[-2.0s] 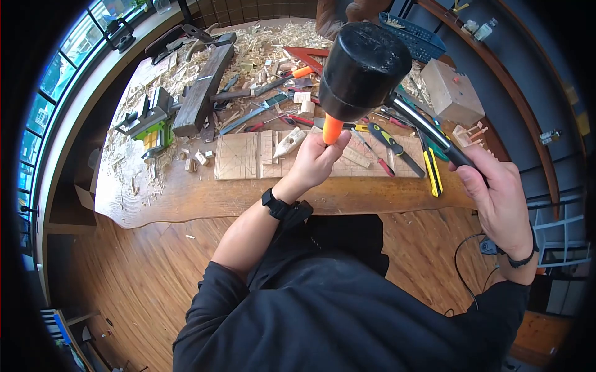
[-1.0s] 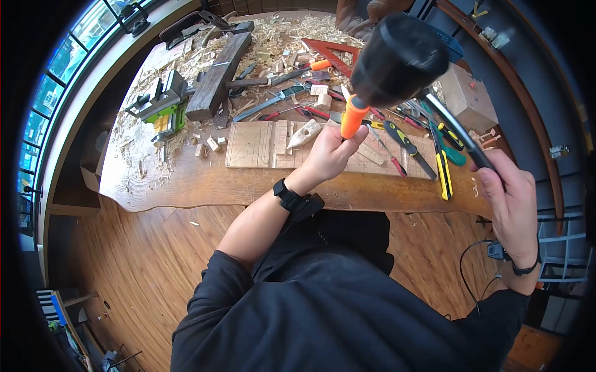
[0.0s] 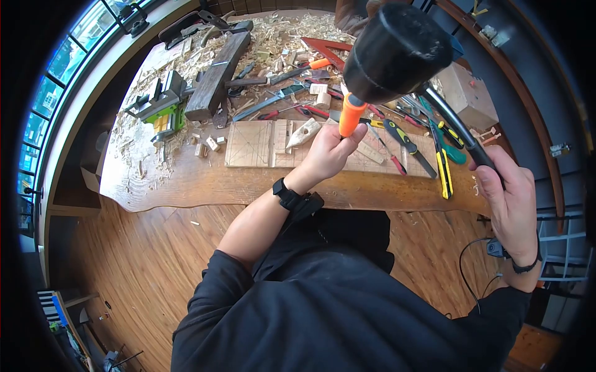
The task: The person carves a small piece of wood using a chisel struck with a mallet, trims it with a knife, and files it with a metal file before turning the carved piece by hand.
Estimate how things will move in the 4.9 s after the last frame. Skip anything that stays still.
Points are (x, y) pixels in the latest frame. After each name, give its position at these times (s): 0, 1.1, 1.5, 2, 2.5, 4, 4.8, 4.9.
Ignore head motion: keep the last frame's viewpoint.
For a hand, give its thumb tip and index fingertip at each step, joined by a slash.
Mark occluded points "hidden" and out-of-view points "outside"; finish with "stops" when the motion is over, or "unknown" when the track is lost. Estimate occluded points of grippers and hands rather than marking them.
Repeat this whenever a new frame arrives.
black rubber mallet with steel shaft: (399, 58) (323, 48) (324, 41) (330, 56) (335, 54) (354, 45) (400, 83) (398, 87)
orange-handled chisel: (348, 124) (369, 129) (373, 132) (377, 133) (380, 133) (371, 138) (327, 108) (322, 109)
left hand: (362, 127)/(352, 150) (354, 122)/(343, 144) (353, 120)/(345, 144) (355, 121)/(346, 144) (357, 120)/(348, 143) (356, 126)/(347, 145) (316, 108)/(303, 115) (308, 116)/(296, 113)
right hand: (471, 168)/(473, 165) (464, 167)/(468, 153) (472, 170)/(470, 154) (464, 167)/(467, 160) (463, 169)/(466, 162) (472, 165)/(472, 156) (442, 141)/(447, 146) (434, 139)/(441, 142)

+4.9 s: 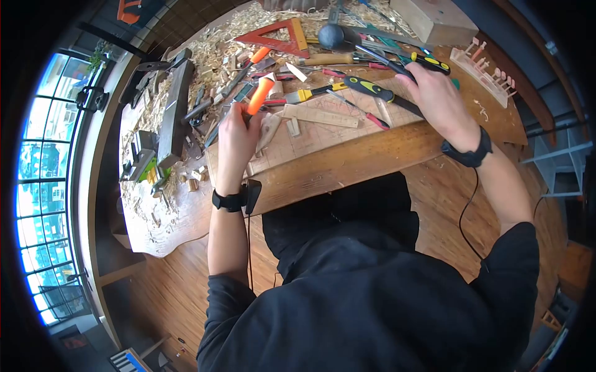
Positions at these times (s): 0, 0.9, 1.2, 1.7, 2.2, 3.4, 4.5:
orange-handled chisel: (253, 108) (214, 124) stops
small carved wood piece: (293, 127) (295, 116) (284, 71) (280, 78) (280, 78) (295, 74) (290, 80)
left hand: (260, 114)/(249, 117) (301, 128)/(291, 108) (286, 81)/(273, 59) (279, 83)/(269, 67) (273, 82)/(274, 68) (274, 81)/(278, 69) (278, 83)/(283, 75)
right hand: (398, 77)/(411, 77) (299, 115)/(302, 108) (277, 73)/(281, 64) (282, 75)/(284, 68) (287, 81)/(284, 67) (286, 80)/(287, 68) (282, 87)/(282, 73)

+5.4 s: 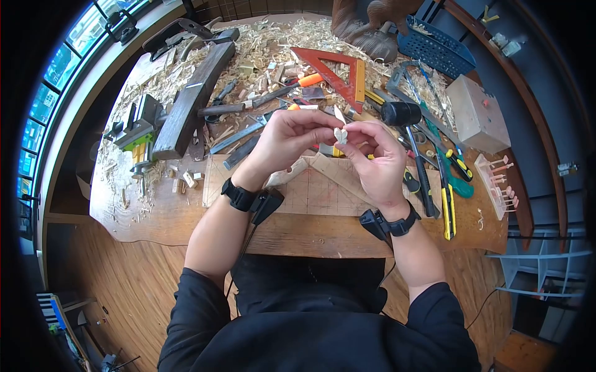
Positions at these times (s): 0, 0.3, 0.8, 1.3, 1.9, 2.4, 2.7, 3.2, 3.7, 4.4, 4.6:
right hand: (337, 145)/(343, 129) (338, 144)/(344, 128) (339, 144)/(346, 125) (342, 136)/(347, 120) (345, 136)/(345, 121) (345, 134)/(336, 120) (343, 135)/(332, 122) (344, 134)/(332, 123) (339, 137)/(330, 130) (341, 138)/(347, 123) (339, 143)/(343, 125)

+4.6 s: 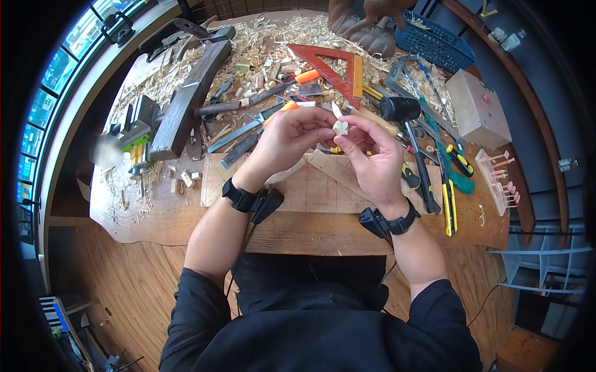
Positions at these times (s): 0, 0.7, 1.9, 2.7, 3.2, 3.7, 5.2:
orange-handled chisel: (266, 123) (266, 123) (268, 124) (226, 146) (292, 159) (256, 220) (291, 156)
small carved wood piece: (341, 127) (339, 131) (312, 177) (310, 185) stops
left hand: (332, 132)/(334, 125) (330, 133)/(335, 125) (254, 139)/(253, 133) (238, 129)/(252, 161) (294, 161)/(306, 160) (277, 218)/(273, 152) (305, 143)/(300, 159)
right hand: (336, 139)/(340, 121) (334, 143)/(337, 125) (316, 184)/(314, 172) (315, 191)/(312, 180) stops

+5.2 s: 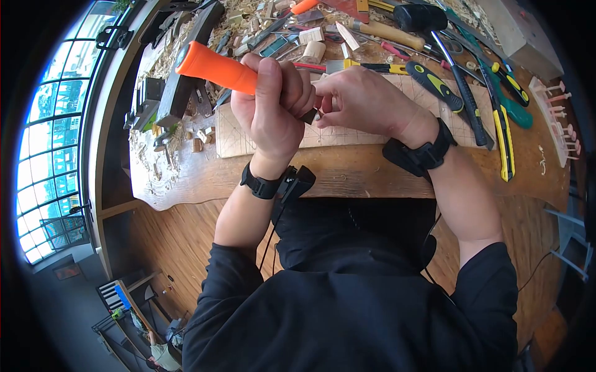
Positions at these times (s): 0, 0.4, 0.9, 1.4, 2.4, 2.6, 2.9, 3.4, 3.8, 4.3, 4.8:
black rubber mallet with steel shaft: (422, 19) (422, 19) (422, 19) (422, 19) (422, 19) (422, 19) (423, 18) hidden outside outside (161, 19)
orange-handled chisel: (244, 79) (247, 81) (251, 82) (268, 88) (269, 83) (268, 84) (272, 81) (285, 79) (285, 80) (275, 77) (269, 78)
left hand: (264, 61)/(270, 81) (266, 61)/(271, 80) (271, 57)/(275, 85) (294, 66)/(293, 87) (298, 66)/(293, 86) (296, 67)/(294, 84) (300, 69)/(300, 85) (305, 69)/(301, 86) (313, 70)/(312, 88) (302, 63)/(301, 83) (302, 64)/(300, 84)
right hand: (322, 121)/(324, 108) (321, 120)/(326, 108) (322, 120)/(325, 107) (322, 120)/(327, 109) (403, 83)/(403, 63) (458, 79)/(473, 65) (456, 87)/(463, 80) (515, 41)/(496, 54) (577, 151)/(496, 142) unknown

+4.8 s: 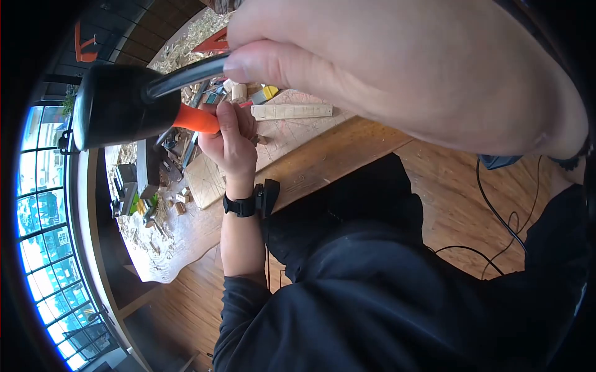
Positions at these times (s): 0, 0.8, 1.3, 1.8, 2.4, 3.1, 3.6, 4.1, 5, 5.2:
black rubber mallet with steel shaft: (128, 102) (112, 92) (102, 109) (106, 100) (120, 115) (112, 102) (90, 100) (118, 103) (105, 97) (141, 53)
orange-handled chisel: (207, 122) (210, 128) (206, 129) (206, 129) (203, 129) (202, 129) (202, 129) (200, 130) (208, 123) (196, 129)
left hand: (223, 103)/(229, 118) (223, 106)/(227, 122) (220, 107)/(225, 122) (218, 107)/(224, 122) (216, 109)/(222, 124) (214, 106)/(220, 122) (213, 108)/(218, 123) (213, 108)/(217, 123) (226, 106)/(226, 120) (206, 110)/(215, 125)
right hand: outside/(333, 19) (216, 33)/(252, 41) (241, 41)/(273, 49) (232, 48)/(265, 52) (236, 66)/(267, 65) (202, 84)/(233, 75) (244, 86)/(270, 79) (233, 96)/(259, 86) (235, 73)/(269, 64) (277, 83)/(282, 54)

